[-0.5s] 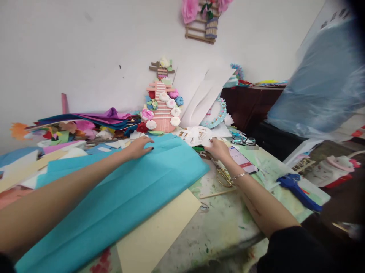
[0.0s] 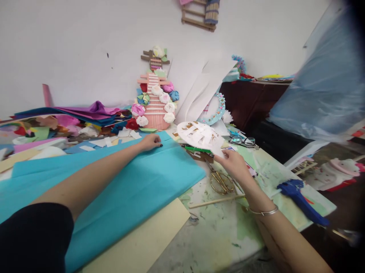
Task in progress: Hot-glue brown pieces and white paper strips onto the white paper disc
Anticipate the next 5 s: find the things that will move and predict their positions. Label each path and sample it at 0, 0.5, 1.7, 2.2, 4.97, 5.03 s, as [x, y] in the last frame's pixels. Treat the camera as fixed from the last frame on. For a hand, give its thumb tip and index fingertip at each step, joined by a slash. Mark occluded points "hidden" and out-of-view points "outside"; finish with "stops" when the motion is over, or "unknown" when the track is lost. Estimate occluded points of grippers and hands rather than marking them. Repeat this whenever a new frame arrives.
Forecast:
large turquoise paper sheet: [111, 190] [107, 193] [110, 201] [111, 200] [88, 215] [87, 214]
white paper disc with handle: [197, 135] [188, 151] [190, 156] [188, 156] [187, 143] [187, 143]
left hand: [171, 142]/[167, 141] [171, 138]/[168, 138] [171, 137]/[169, 136] [169, 135]/[169, 134] outside outside
right hand: [223, 153]/[226, 154] [212, 171]/[220, 165] [217, 181]/[225, 176] [216, 178]/[222, 174] [210, 172]/[212, 169] [211, 172]/[212, 169]

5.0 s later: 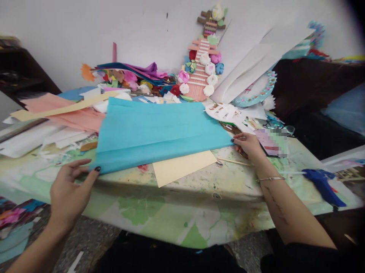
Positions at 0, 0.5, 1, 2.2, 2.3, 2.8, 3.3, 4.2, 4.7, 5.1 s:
large turquoise paper sheet: [159, 131] [158, 135] [155, 134] [161, 131] [162, 131] [162, 131] [162, 130] [165, 128] [166, 126] [166, 123]
left hand: [107, 167]/[96, 157] [103, 175]/[101, 167] unknown
right hand: [240, 138]/[242, 137] [240, 139]/[242, 137] [242, 139]/[242, 136] [244, 140]/[240, 138] [243, 140]/[240, 138] [244, 140]/[241, 138] [245, 140]/[241, 138] [246, 139]/[240, 138] [246, 139]/[241, 137] [230, 151]/[227, 141]

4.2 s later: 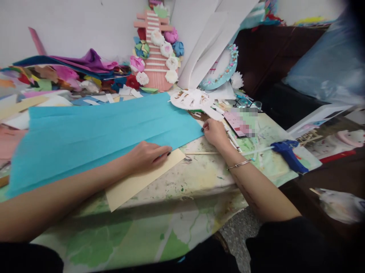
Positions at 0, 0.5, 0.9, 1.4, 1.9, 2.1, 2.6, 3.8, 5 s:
large turquoise paper sheet: [106, 136] [106, 132] [101, 130] [99, 132] [94, 136] [93, 142] [98, 143] [99, 147] [98, 148]
left hand: [175, 152]/[177, 152] [189, 146]/[196, 141] [188, 145]/[193, 144] [188, 145]/[198, 139] [183, 152]/[188, 145] [168, 161]/[171, 154] [133, 186]/[135, 175] [40, 239]/[19, 228] [7, 230]/[13, 229]
right hand: [216, 126]/[211, 125] [216, 126]/[211, 125] [196, 144]/[193, 134] [197, 149]/[205, 131] [197, 148]/[205, 132] [198, 147]/[204, 132] [201, 147]/[205, 133] [203, 146]/[208, 132] [48, 209]/[59, 210]

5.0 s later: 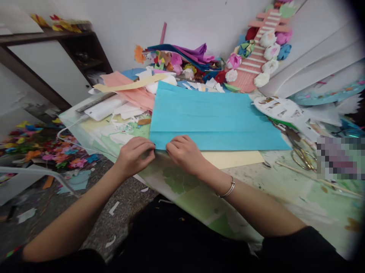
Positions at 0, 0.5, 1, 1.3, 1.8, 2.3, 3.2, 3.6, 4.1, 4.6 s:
left hand: [161, 147]/[163, 148] [148, 150]/[152, 148] [166, 150]/[170, 150] [165, 150]/[170, 150] [166, 151]/[171, 148] [195, 158]/[198, 150] [191, 168]/[199, 153] [177, 169]/[192, 155] [179, 174]/[195, 159] [161, 174]/[181, 160]
right hand: [175, 147]/[176, 150] [175, 148]/[175, 152] [178, 148]/[178, 151] [190, 148]/[191, 151] [211, 152]/[209, 151] [232, 151]/[223, 147] [241, 163]/[230, 151] [240, 163]/[230, 151] [240, 163]/[230, 151] [242, 161]/[232, 151]

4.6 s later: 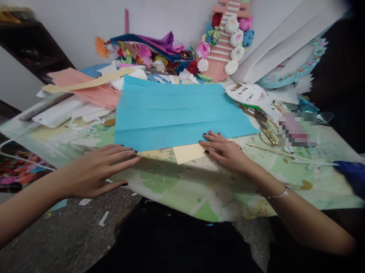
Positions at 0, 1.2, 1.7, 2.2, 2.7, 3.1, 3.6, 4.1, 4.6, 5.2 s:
large turquoise paper sheet: [177, 114] [170, 115] [166, 117] [165, 115] [175, 110] [180, 108] stops
white paper disc with handle: [246, 93] [246, 93] [246, 93] [246, 93] [246, 93] [246, 93] [256, 88] [255, 91] stops
green utility knife: [251, 107] [251, 107] [251, 107] [251, 107] [251, 107] [251, 107] [252, 104] [325, 157] outside outside
left hand: [133, 176]/[152, 158] [198, 140]/[191, 141] [190, 138]/[190, 140] [183, 140]/[185, 141] [225, 131]/[225, 135] [244, 144]/[252, 134] [246, 148]/[256, 132] [248, 146]/[254, 131] [270, 130]/[279, 132] [283, 129]/[287, 132]
right hand: [216, 148]/[207, 140] [224, 137]/[225, 137] [241, 135]/[244, 133] [261, 132]/[263, 131] [270, 127]/[260, 123] [270, 114]/[264, 111] [266, 110]/[270, 108] [352, 177]/[354, 176] outside outside

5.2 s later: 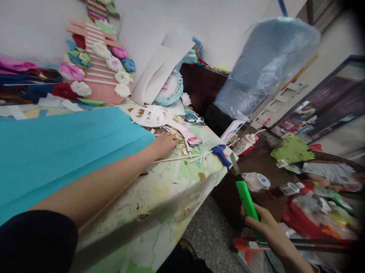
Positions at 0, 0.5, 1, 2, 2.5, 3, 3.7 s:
large turquoise paper sheet: [63, 152] [63, 152] outside [46, 184] [70, 166] [81, 163] [1, 187]
green utility knife: [248, 205] [209, 207] [160, 133] [180, 107] [181, 187] outside outside
left hand: [181, 141]/[186, 141] [92, 150]/[95, 156] outside [132, 195]/[144, 171] [133, 178]/[142, 161] [97, 230]/[120, 193] [65, 260]/[100, 232]
right hand: [252, 218]/[252, 216] [216, 225]/[218, 223] [164, 141]/[168, 139] [183, 116]/[186, 113] [180, 213]/[188, 201] outside/[168, 267] outside

